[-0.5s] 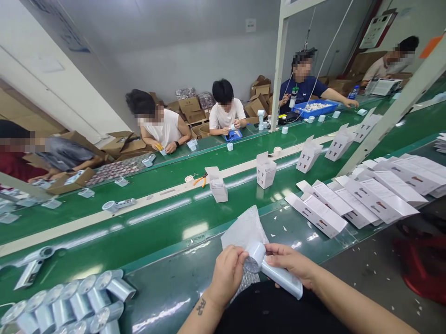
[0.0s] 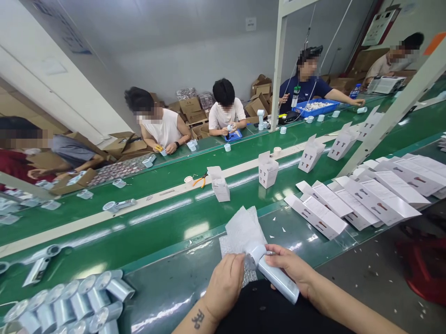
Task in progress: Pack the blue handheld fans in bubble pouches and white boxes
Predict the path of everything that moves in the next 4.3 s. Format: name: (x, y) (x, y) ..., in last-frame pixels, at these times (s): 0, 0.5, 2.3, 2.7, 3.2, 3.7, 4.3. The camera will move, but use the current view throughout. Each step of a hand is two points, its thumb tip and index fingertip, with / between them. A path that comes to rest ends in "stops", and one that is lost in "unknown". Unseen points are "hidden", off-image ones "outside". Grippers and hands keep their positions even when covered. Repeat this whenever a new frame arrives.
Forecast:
white product box: (314, 216) (314, 216) (305, 213) (275, 244) (269, 238) (271, 230) (214, 188)
blue handheld fan: (272, 271) (275, 265) hidden (260, 220) (266, 234) (271, 229) (215, 188)
bubble wrap pouch: (245, 235) (253, 230) hidden (260, 221) (266, 233) (273, 227) (212, 186)
left hand: (242, 263)/(248, 257) (248, 244)/(252, 242) unknown
right hand: (264, 258)/(261, 249) (264, 250)/(264, 243) (293, 192)/(294, 191) (275, 217)/(275, 223) (273, 231)/(272, 236) (281, 243)/(271, 215) (217, 200)/(212, 187)

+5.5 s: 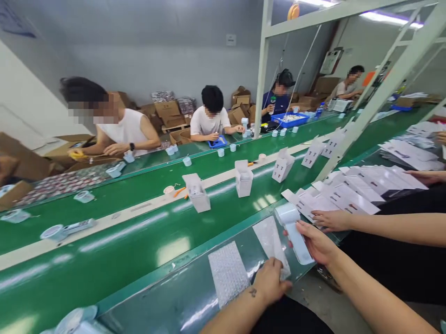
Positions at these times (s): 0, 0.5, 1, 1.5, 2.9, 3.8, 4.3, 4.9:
blue handheld fan: (294, 232) (309, 254) (296, 238) (261, 285) (279, 315) (266, 293) (264, 306) (230, 249)
bubble wrap pouch: (271, 245) (274, 245) (261, 229) (239, 298) (225, 288) (256, 282) (263, 304) (229, 248)
left hand: (284, 278)/(280, 267) (259, 230)/(259, 229) (257, 232)/(263, 233) (232, 258)/(223, 257) (243, 310)/(251, 300) (253, 286)/(258, 275) (277, 324)/(264, 276) (222, 256)/(215, 248)
right hand: (294, 227)/(289, 226) (304, 242)/(296, 249) (299, 229)/(282, 231) (265, 289)/(249, 274) (266, 301)/(259, 280) (268, 277)/(276, 280) (265, 290)/(271, 292) (260, 233)/(262, 231)

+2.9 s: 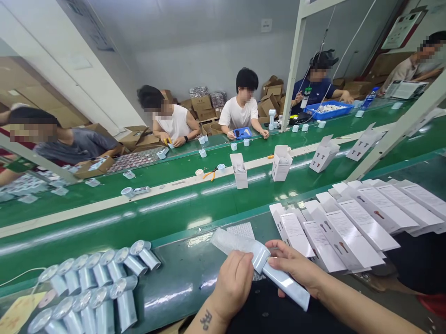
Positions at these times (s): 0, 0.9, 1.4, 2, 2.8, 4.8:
white product box: (281, 228) (281, 228) (281, 228) (283, 226) (266, 226) (237, 170)
blue handheld fan: (277, 275) (271, 261) (265, 264) (243, 217) (270, 227) hidden
bubble wrap pouch: (236, 245) (263, 251) (265, 263) (243, 216) (271, 226) hidden
bubble wrap pouch: (242, 232) (242, 232) (242, 232) (242, 232) (242, 232) (240, 242)
left hand: (248, 263)/(255, 257) (260, 253)/(266, 246) (275, 280)/(270, 246) (235, 219)/(231, 215) (269, 244)/(270, 229) (250, 256)/(246, 265)
right hand: (267, 260)/(265, 249) (274, 250)/(281, 254) (268, 251)/(273, 256) (273, 216)/(276, 215) (277, 237)/(269, 219) (285, 241)/(270, 234)

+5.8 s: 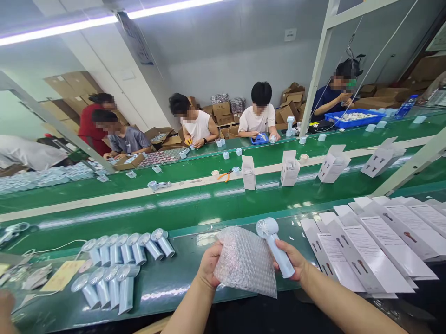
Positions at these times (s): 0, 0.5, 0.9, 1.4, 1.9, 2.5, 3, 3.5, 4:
white product box: (316, 247) (316, 247) (316, 247) (316, 247) (316, 247) (316, 247) (316, 247) (316, 247) (324, 228)
blue handheld fan: (275, 246) (258, 240) (266, 270) (275, 273) (281, 277) (276, 274) (276, 265) (260, 240) (244, 217)
bubble wrap pouch: (246, 261) (227, 231) (238, 234) (243, 233) (249, 235) (275, 240) (302, 248) (284, 224) (267, 199)
left hand: (233, 249)/(236, 244) (248, 257)/(249, 255) (249, 257)/(249, 260) (244, 258)/(251, 260) (251, 258)/(255, 263) (270, 256)/(271, 259) (278, 249)/(276, 250) unknown
right hand: (270, 238)/(265, 243) (253, 227)/(250, 232) (266, 267)/(251, 251) (265, 265)/(263, 251) (273, 262)/(272, 253) (275, 267)/(275, 263) (272, 256)/(279, 260) (289, 231)/(285, 230) (319, 222)/(319, 219)

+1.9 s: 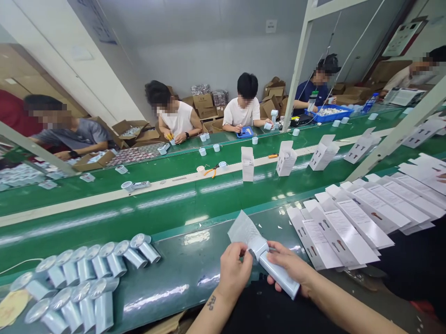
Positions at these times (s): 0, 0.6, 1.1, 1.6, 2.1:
white product box: (301, 234) (301, 234) (301, 234) (301, 234) (309, 216)
blue handheld fan: (273, 267) (268, 265) (268, 256) (252, 235) (235, 213)
bubble wrap pouch: (245, 233) (254, 243) (267, 251) (250, 233) (233, 214)
left hand: (244, 253)/(248, 257) (262, 249)/(263, 251) (269, 241)/(267, 242) unknown
right hand: (265, 254)/(264, 245) (267, 259)/(267, 254) (264, 248)/(270, 251) (278, 222)/(274, 222) (305, 211)/(305, 208)

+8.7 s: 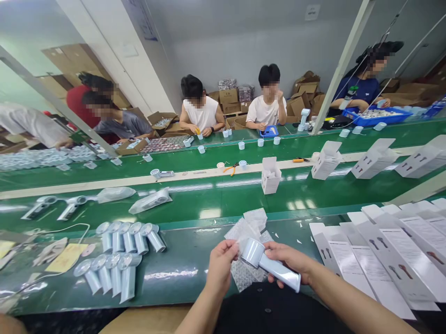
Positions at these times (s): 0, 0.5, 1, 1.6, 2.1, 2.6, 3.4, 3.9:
white product box: (324, 247) (324, 247) (324, 247) (324, 247) (333, 258) (298, 230) (298, 232) (239, 184)
blue handheld fan: (269, 264) (281, 275) (293, 277) (288, 256) (285, 257) (289, 207) (301, 233) (241, 181)
bubble wrap pouch: (240, 237) (235, 237) (288, 247) (290, 255) (286, 257) (289, 208) (301, 232) (241, 180)
left hand: (240, 244)/(241, 248) (268, 260)/(274, 264) (287, 281)/(275, 231) (297, 268)/(284, 238) (283, 260)/(277, 255) (273, 224)/(278, 221) (311, 263)/(307, 248) (162, 236)/(163, 238)
right hand: (264, 253)/(260, 251) (264, 251)/(266, 249) (299, 246)/(297, 251) (299, 249)/(296, 247) (331, 225)/(334, 223) (308, 215)/(308, 223) (315, 234)/(316, 244) (249, 180)/(250, 185)

